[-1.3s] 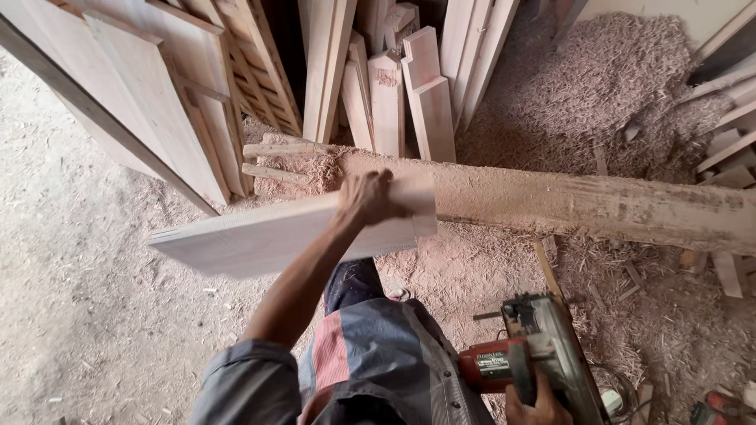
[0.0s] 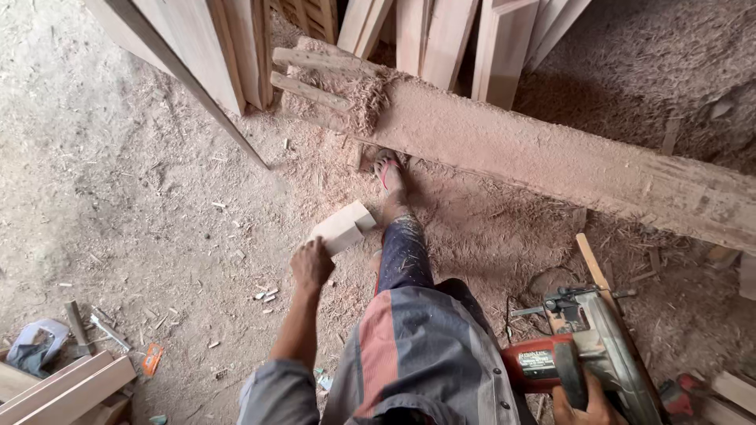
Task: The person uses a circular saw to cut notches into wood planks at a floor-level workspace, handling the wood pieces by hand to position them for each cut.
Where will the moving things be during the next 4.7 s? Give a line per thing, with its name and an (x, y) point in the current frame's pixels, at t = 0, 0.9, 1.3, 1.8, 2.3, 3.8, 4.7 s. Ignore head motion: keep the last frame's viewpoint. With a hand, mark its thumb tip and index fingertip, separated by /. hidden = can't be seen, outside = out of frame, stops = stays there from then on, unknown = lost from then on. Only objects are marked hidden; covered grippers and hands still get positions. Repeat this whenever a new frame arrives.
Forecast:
red and grey circular saw: (585, 354) (562, 354) (566, 347) (546, 276) (471, 207) (397, 189) (370, 186)
pale notched wood plank: (343, 228) (407, 167) (399, 162) (389, 153) stops
left hand: (321, 252)/(321, 234) (389, 160)/(394, 148) (379, 154)/(383, 146) (364, 156)/(345, 125) (416, 196)/(400, 171) (343, 185)/(339, 165) (315, 183)/(310, 162)
right hand: (558, 388)/(577, 361) (545, 382)/(566, 362) (545, 374)/(572, 357) (548, 322)/(560, 294) (494, 243)/(486, 225) (400, 229)/(399, 206) (372, 238)/(368, 204)

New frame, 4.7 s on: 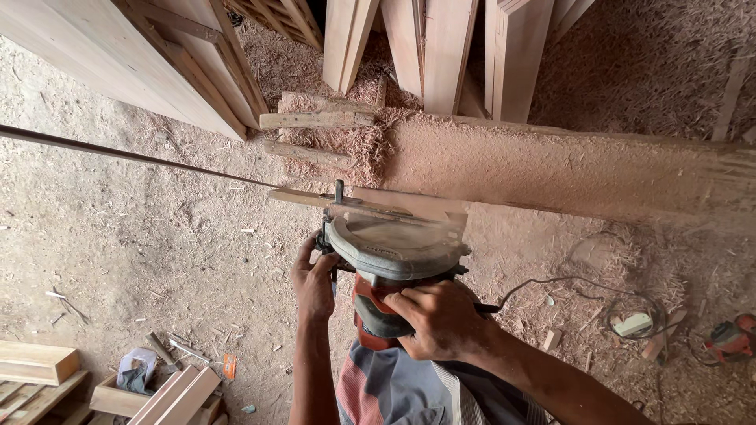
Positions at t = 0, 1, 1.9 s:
red and grey circular saw: (390, 260) (346, 280) (480, 271)
left hand: (334, 256)/(325, 230) (271, 280)/(256, 252) (417, 263)/(401, 235)
right hand: (402, 335)/(392, 303) (374, 358)/(353, 326) (504, 333)/(493, 302)

